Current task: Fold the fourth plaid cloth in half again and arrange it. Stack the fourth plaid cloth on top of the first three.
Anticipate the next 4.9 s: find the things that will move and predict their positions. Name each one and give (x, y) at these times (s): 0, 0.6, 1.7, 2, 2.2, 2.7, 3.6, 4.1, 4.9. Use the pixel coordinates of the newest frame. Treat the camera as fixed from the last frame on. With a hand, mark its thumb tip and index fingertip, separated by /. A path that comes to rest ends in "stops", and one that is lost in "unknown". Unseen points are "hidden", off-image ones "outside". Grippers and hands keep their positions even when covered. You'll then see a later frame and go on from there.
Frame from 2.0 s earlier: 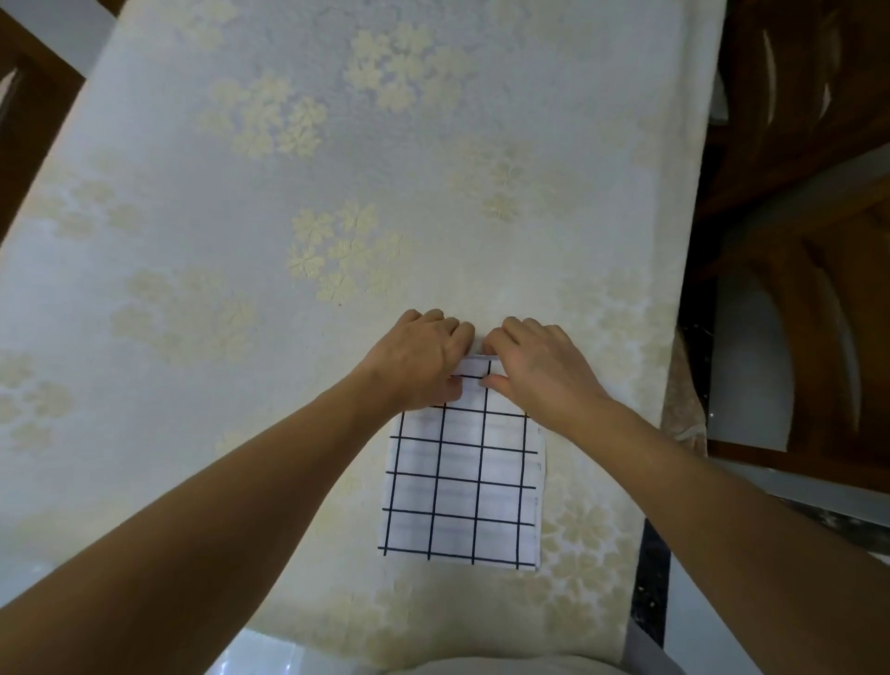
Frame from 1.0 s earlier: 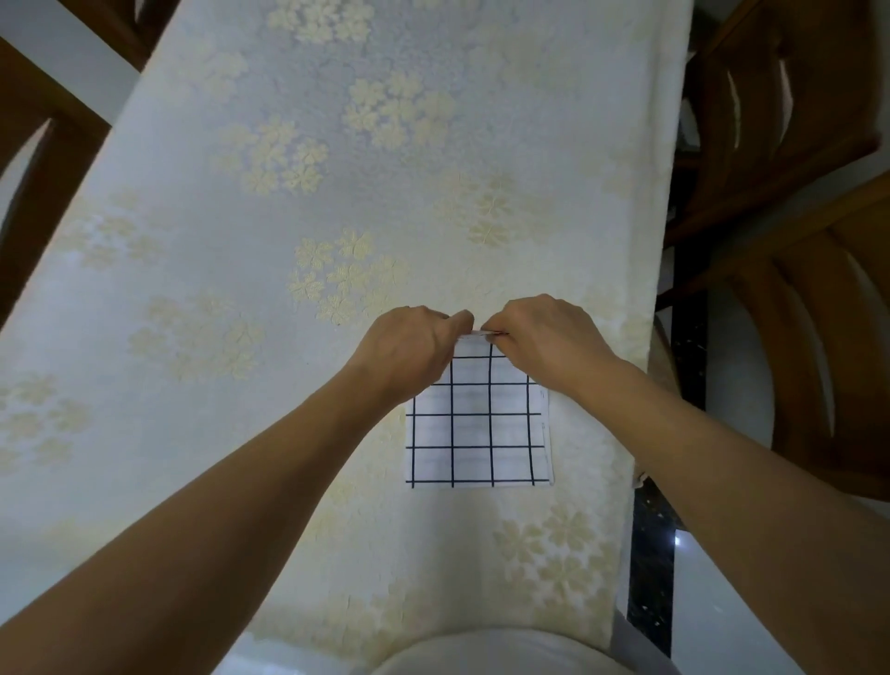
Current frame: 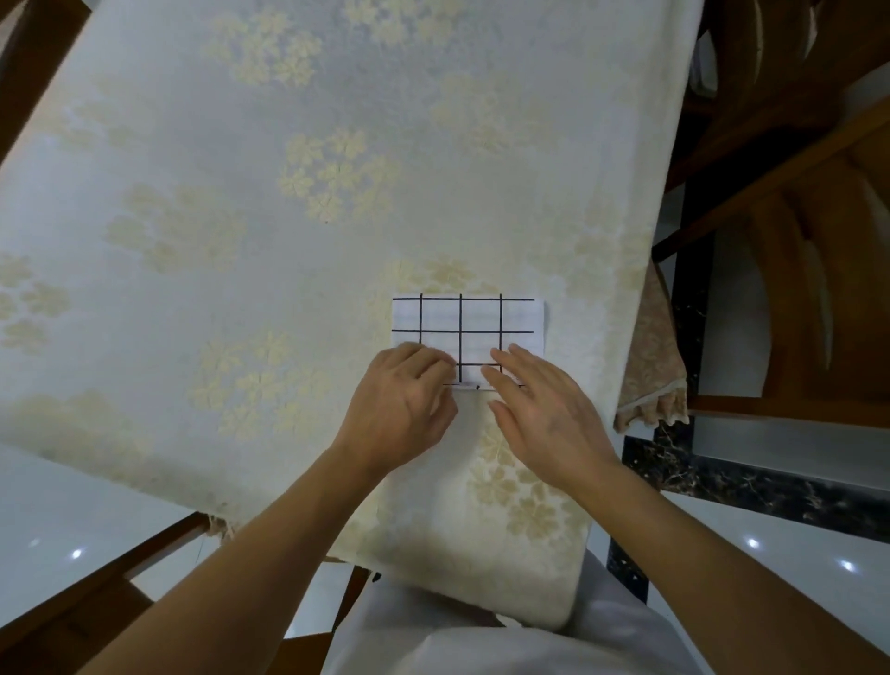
white plaid cloth: (466, 341) (467, 337) (463, 342) (464, 342) (464, 341) (459, 343) (471, 343) (466, 360) (487, 482)
left hand: (445, 391)/(446, 374) (463, 343)/(454, 291) (388, 334)/(362, 307) (377, 331)/(370, 332) (384, 329)/(375, 335) (387, 333)/(387, 344) (377, 339)/(395, 345) (367, 350)/(385, 363) (379, 514)/(396, 514)
right hand: (499, 398)/(494, 369) (471, 346)/(485, 291) (546, 344)/(562, 293) (544, 336)/(554, 336) (535, 332)/(546, 341) (525, 331)/(527, 355) (553, 325)/(565, 328) (551, 346)/(566, 347) (567, 426)/(577, 416)

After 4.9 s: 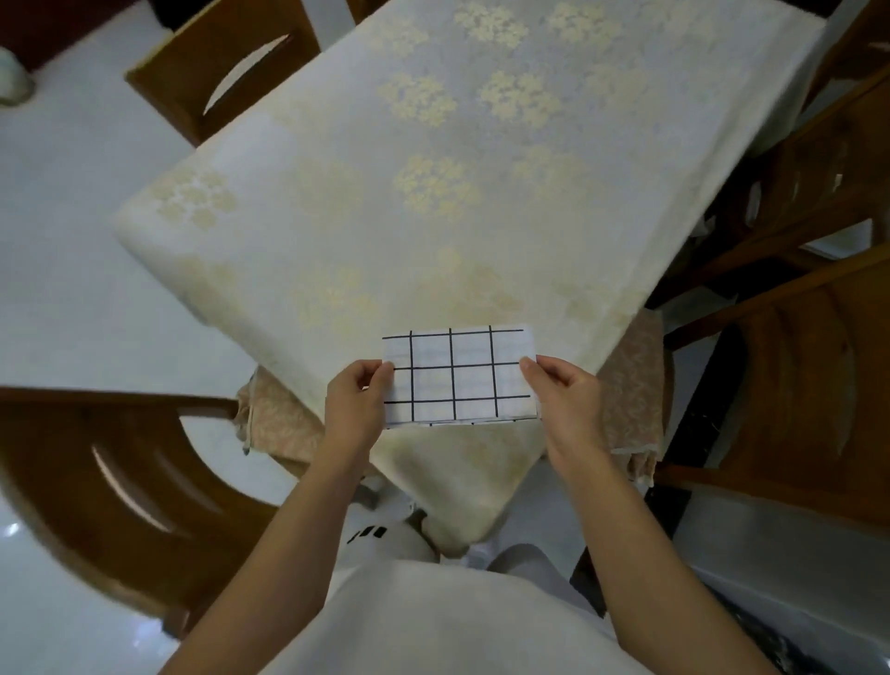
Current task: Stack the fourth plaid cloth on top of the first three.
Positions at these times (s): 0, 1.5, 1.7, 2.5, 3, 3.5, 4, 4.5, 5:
white plaid cloth: (458, 374) outside outside outside outside outside outside outside outside
left hand: (385, 363)/(394, 372) outside outside outside outside outside outside outside outside
right hand: (523, 361)/(532, 357) outside outside outside outside outside outside outside outside

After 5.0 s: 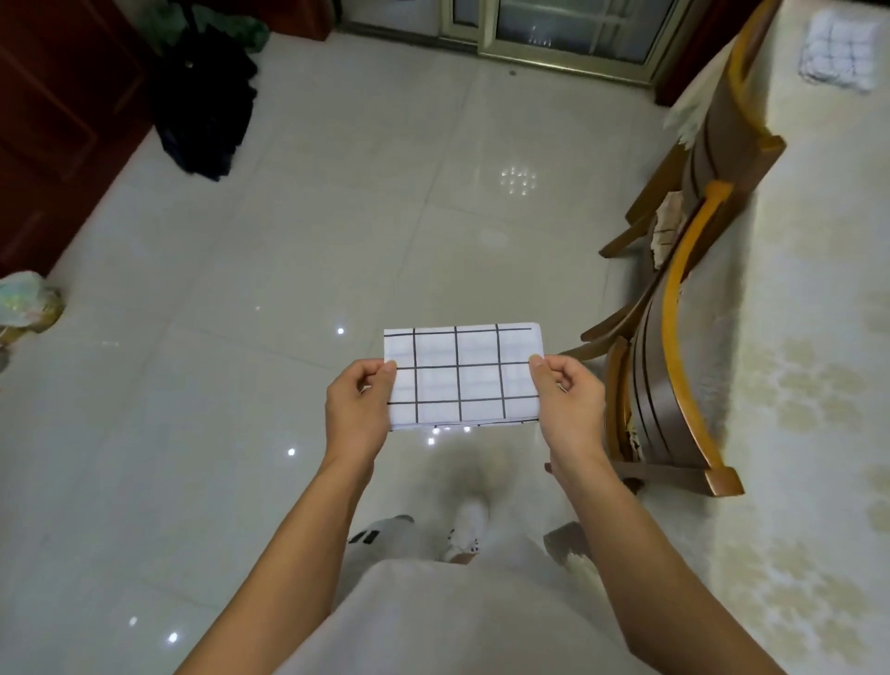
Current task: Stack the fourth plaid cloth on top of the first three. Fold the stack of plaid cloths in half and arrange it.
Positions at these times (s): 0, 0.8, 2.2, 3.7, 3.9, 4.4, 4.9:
white plaid cloth: (463, 376) (475, 144) outside (864, 26) (850, 40) stops
left hand: (388, 364)/(397, 374) (420, 123)/(425, 134) outside (868, 4)/(864, 2) (854, 15)/(852, 14) (859, 3)/(873, 2) (808, 22)/(841, 27)
right hand: (538, 357)/(531, 364) (534, 142)/(526, 154) outside (881, 50)/(863, 52) (865, 65)/(849, 70) (868, 66)/(861, 78) (802, 53)/(833, 52)

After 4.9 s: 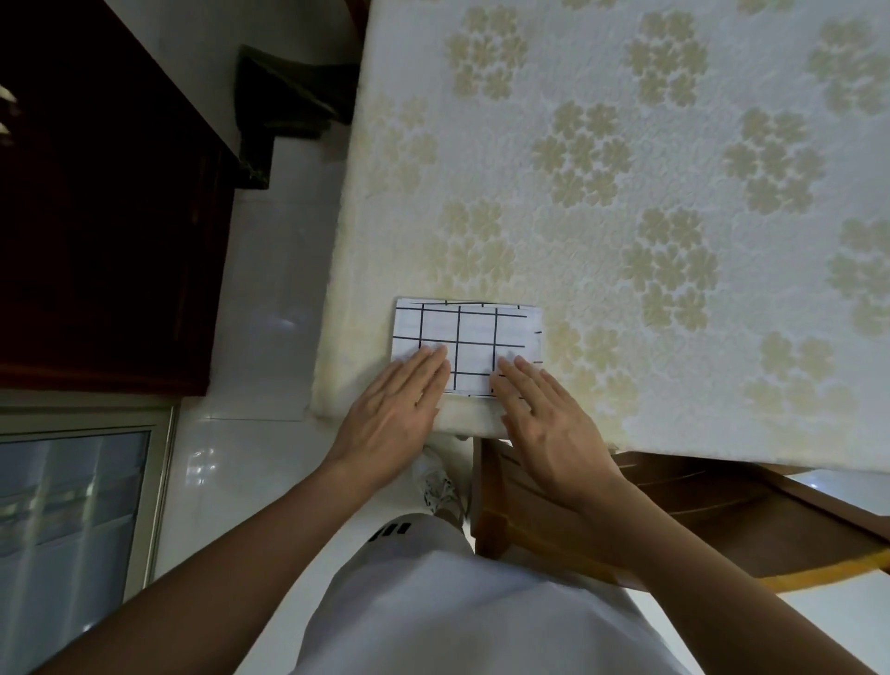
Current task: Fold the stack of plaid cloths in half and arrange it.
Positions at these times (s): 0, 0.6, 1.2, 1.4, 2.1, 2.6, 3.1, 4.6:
white plaid cloth: (466, 347) (470, 342) (470, 340) (469, 337) (468, 339) (466, 369) (463, 376) (469, 333)
stack of folded plaid cloths: (472, 382) (472, 382) (472, 382) (472, 382) (470, 387) (466, 421) (465, 328) (470, 398)
left hand: (429, 406)/(440, 360) (415, 389)/(448, 346) (458, 353)/(445, 312) (456, 349)/(446, 306) (439, 332)/(461, 287) (448, 361)/(455, 321) (452, 422)/(452, 354) (434, 371)/(456, 332)
right hand: (514, 420)/(503, 374) (498, 394)/(507, 350) (484, 360)/(496, 320) (483, 355)/(495, 319) (486, 339)/(495, 303) (477, 376)/(492, 336) (462, 427)/(478, 353) (490, 376)/(488, 332)

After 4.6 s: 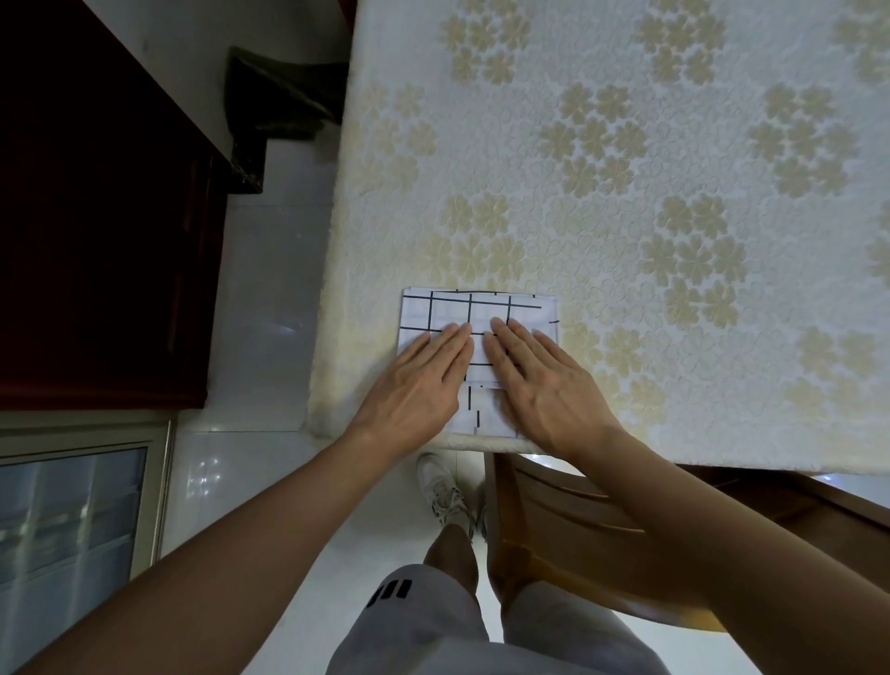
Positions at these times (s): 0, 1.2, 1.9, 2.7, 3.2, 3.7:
white plaid cloth: (477, 338) (468, 380) (480, 332) (481, 318) stops
stack of folded plaid cloths: (481, 411) (470, 323) (480, 276) (479, 374) stops
left hand: (440, 382)/(462, 338) (448, 428)/(454, 377) (466, 374)/(468, 333) (441, 339)/(464, 297) stops
right hand: (502, 385)/(497, 337) (487, 426)/(488, 375) (500, 374)/(503, 324) (500, 340)/(508, 301) (503, 338)/(510, 296) (504, 345)/(510, 304)

